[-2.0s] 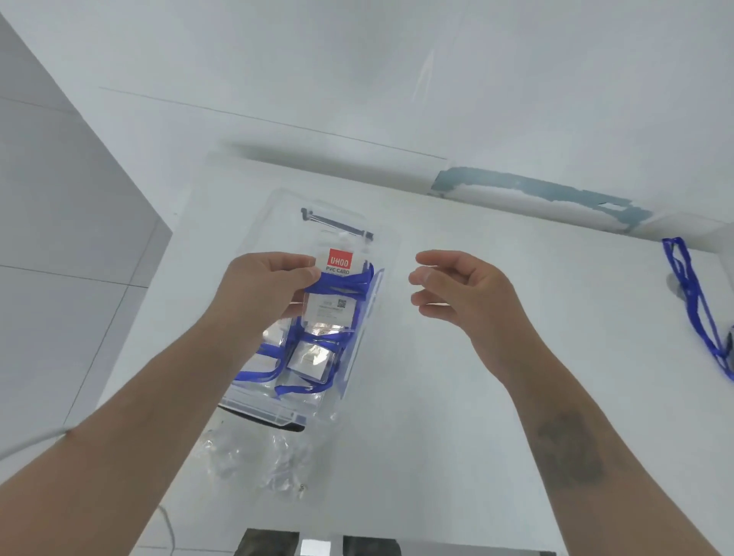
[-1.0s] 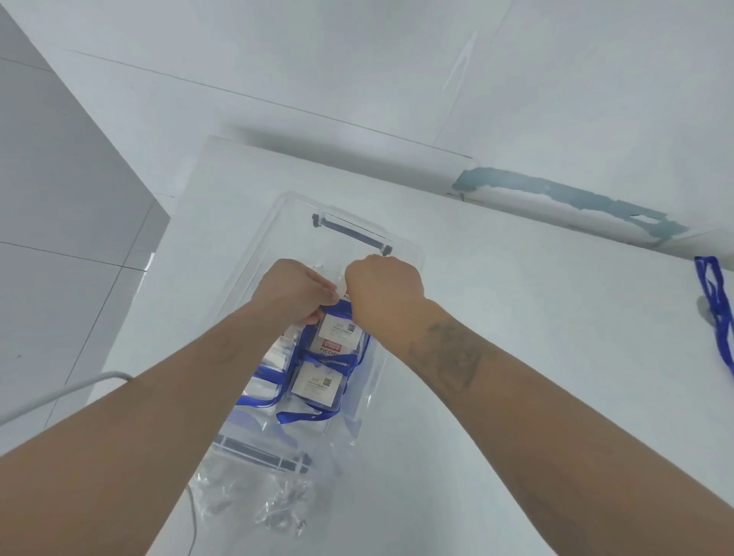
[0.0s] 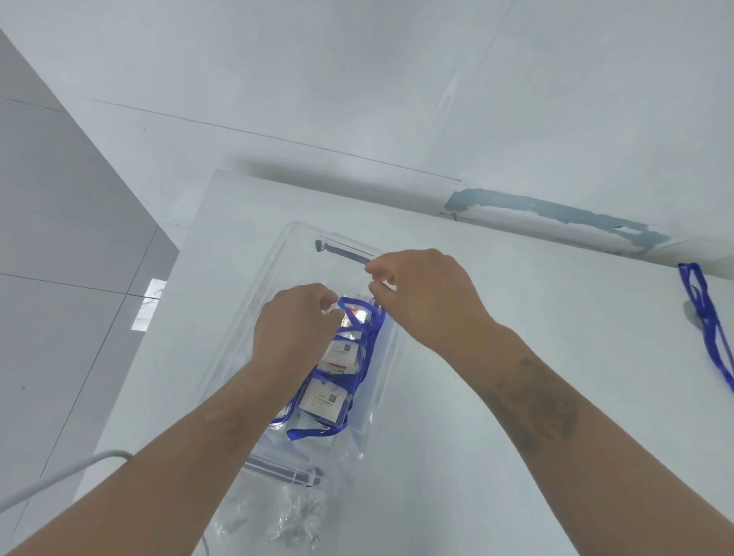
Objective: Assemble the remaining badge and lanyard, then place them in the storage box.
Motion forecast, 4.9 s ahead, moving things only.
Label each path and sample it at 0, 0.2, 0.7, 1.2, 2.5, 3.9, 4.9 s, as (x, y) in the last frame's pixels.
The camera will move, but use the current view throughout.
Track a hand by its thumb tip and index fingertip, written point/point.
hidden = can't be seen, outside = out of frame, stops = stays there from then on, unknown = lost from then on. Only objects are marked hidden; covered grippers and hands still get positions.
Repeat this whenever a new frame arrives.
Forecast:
left hand: (341, 302)/(332, 290) (343, 285)/(342, 265) (399, 279)/(377, 218) (567, 310)/(546, 223) outside outside outside
right hand: (376, 275)/(366, 265) (401, 279)/(398, 259) (467, 312)/(490, 261) (590, 360)/(618, 307) outside outside outside

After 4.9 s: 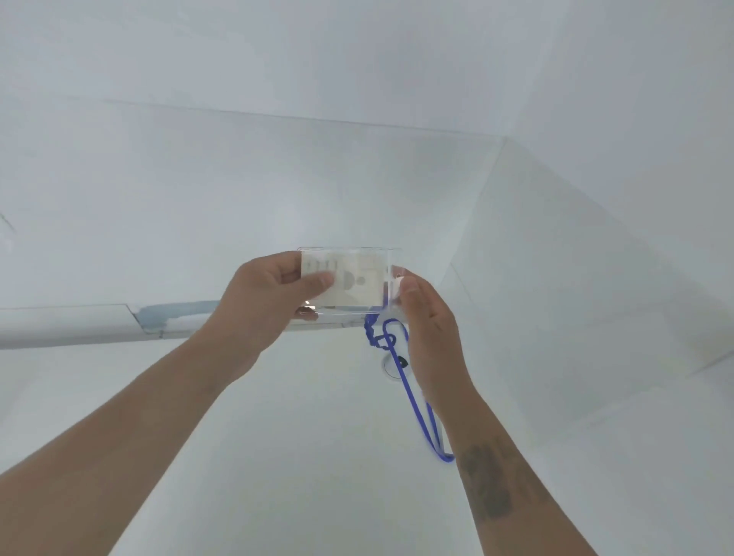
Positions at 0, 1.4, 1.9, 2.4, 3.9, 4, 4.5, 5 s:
clear badge holder with blue lanyard: (347, 279) (229, 260) (186, 247) (191, 287) (105, 241) (128, 249) (157, 349) outside
left hand: (328, 275)/(339, 268) (186, 248)/(206, 237) (169, 244)/(179, 240) (149, 282)/(175, 275) (105, 251)/(120, 241) (114, 260)/(130, 250) (133, 334)/(141, 337) outside
right hand: (406, 280)/(384, 272) (261, 198)/(242, 216) (179, 294)/(208, 334) (217, 250)/(207, 248) (148, 190)/(119, 222) (153, 227)/(139, 238) (149, 332)/(202, 318) outside

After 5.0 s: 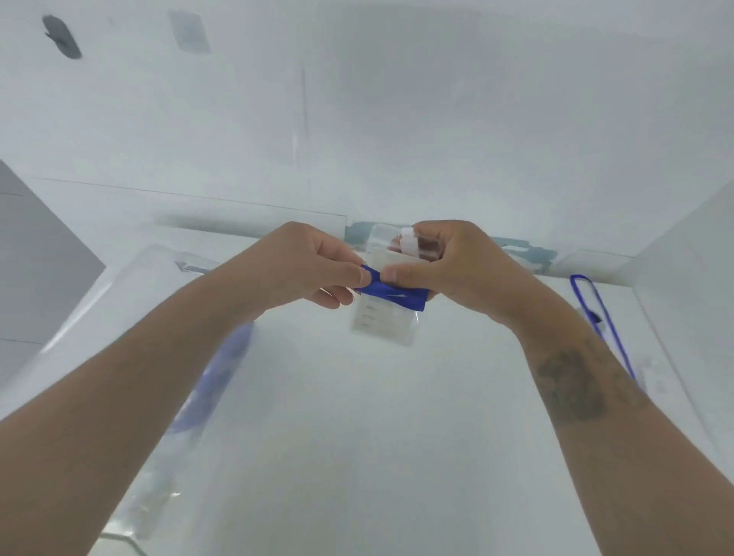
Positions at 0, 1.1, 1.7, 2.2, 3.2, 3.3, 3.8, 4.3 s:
clear badge holder with blue lanyard: (391, 289) (146, 378) (175, 389) (145, 380) (174, 379) stops
left hand: (364, 277)/(364, 277) (134, 370)/(137, 376) (160, 373)/(161, 373) (150, 332)/(159, 336) (349, 287)/(337, 248) (405, 286)/(390, 247) (557, 319)/(544, 287) (624, 356)/(613, 336)
right hand: (385, 276)/(420, 273) (175, 329)/(172, 333) (187, 348)/(195, 338) (178, 315)/(180, 323) (426, 314)/(445, 267) (480, 315)/(495, 269) (604, 341)/(612, 309) (661, 376)/(676, 361)

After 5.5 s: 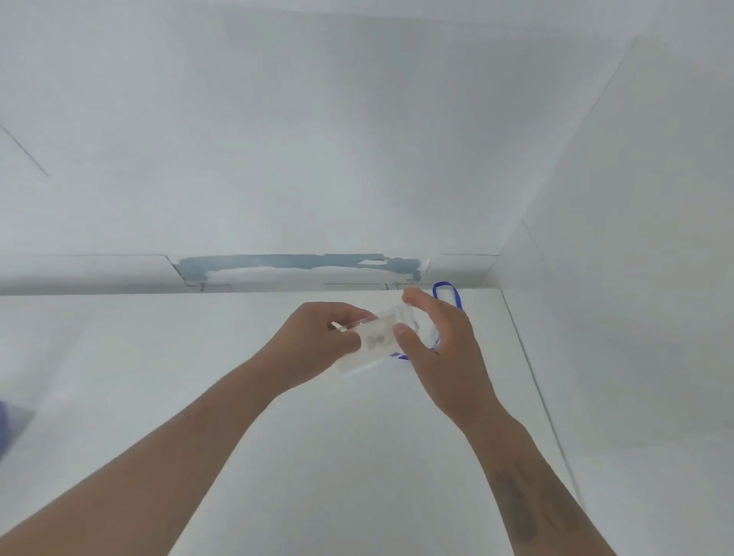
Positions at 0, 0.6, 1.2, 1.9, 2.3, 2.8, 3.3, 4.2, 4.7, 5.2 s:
clear badge holder with blue lanyard: (374, 339) (82, 345) outside (17, 382) outside outside outside outside outside outside
left hand: (353, 339)/(380, 326) (27, 341)/(51, 340) outside outside/(14, 370) outside outside outside outside outside outside
right hand: (401, 325)/(402, 291) (128, 322)/(122, 302) (42, 357)/outside outside/(17, 361) (29, 369)/(9, 375) outside (15, 378)/outside outside outside outside

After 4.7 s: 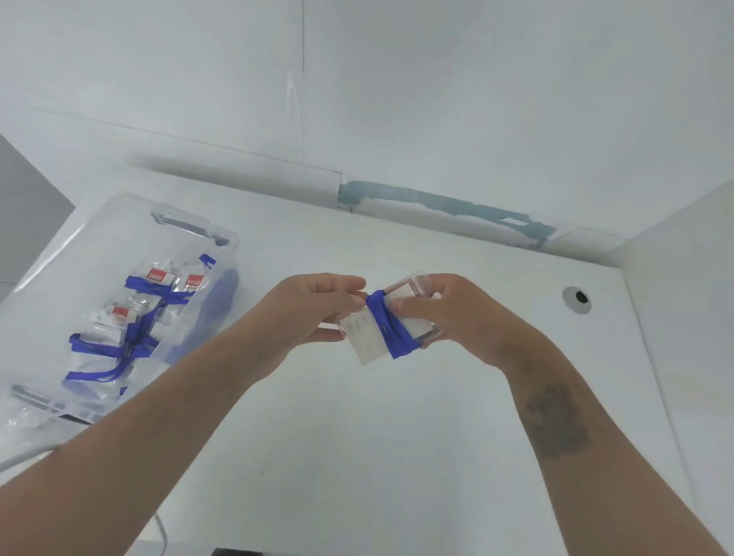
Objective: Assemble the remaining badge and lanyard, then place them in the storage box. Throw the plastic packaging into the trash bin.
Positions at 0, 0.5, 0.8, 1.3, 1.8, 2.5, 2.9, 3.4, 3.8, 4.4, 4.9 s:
clear badge holder with blue lanyard: (390, 321) (331, 347) (297, 343) (276, 344) (122, 318) (125, 360) (136, 365) (114, 364) (94, 363) stops
left hand: (361, 305)/(370, 288) (312, 335)/(317, 335) (283, 331)/(287, 329) (264, 328)/(269, 325) (122, 304)/(124, 304) (115, 352)/(108, 353) (130, 346)/(124, 349) (119, 335)/(99, 338) (36, 272)/(56, 269) outside outside
right hand: (389, 304)/(384, 309) (339, 324)/(344, 302) (331, 324)/(335, 300) (325, 308)/(317, 301) (165, 279)/(167, 264) (171, 314)/(157, 316) (160, 316)/(162, 315) (158, 306)/(149, 308) (88, 280)/(95, 266) (18, 360)/(33, 332) (15, 437)/(34, 405)

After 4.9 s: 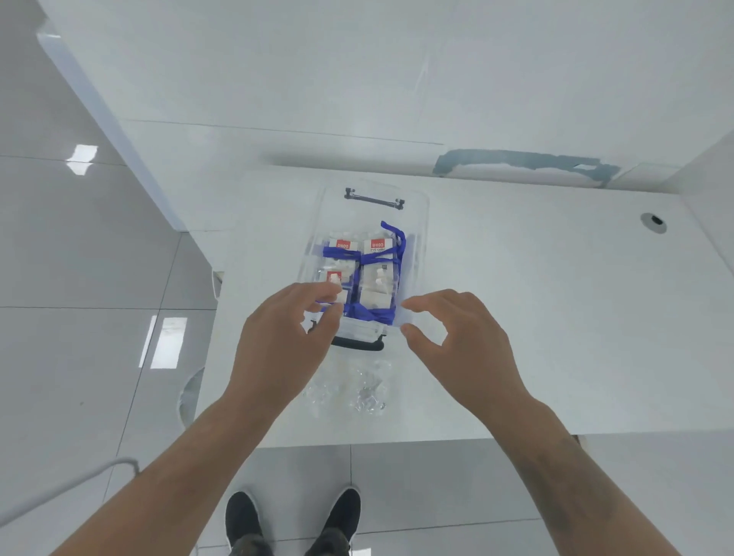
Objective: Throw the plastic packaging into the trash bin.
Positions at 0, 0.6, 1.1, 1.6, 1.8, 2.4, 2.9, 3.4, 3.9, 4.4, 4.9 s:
crumpled clear plastic wrapper: (322, 393) (322, 393) (322, 393) (317, 385) (309, 380) (273, 378) (298, 389) (294, 374) (286, 367) (166, 375) (5, 375)
crumpled clear plastic wrapper: (369, 389) (369, 389) (369, 389) (357, 382) (360, 380) (379, 383) (341, 377) (338, 365) (355, 359) (257, 374) (97, 380)
left hand: (334, 305)/(340, 289) (276, 358)/(279, 343) (283, 376)/(283, 361) (327, 398)/(319, 356) (324, 394)/(308, 363) (294, 379)/(272, 358) (288, 356)/(304, 385) (311, 381)/(315, 364) (303, 377)/(295, 346) (185, 386)/(179, 352) (16, 395)/(25, 355)
right hand: (409, 326)/(405, 307) (369, 380)/(365, 365) (371, 391)/(369, 378) (341, 390)/(353, 359) (350, 393)/(358, 359) (362, 405)/(370, 362) (330, 394)/(342, 354) (330, 384)/(340, 346) (349, 378)/(364, 338) (237, 402)/(253, 355) (50, 409)/(65, 369)

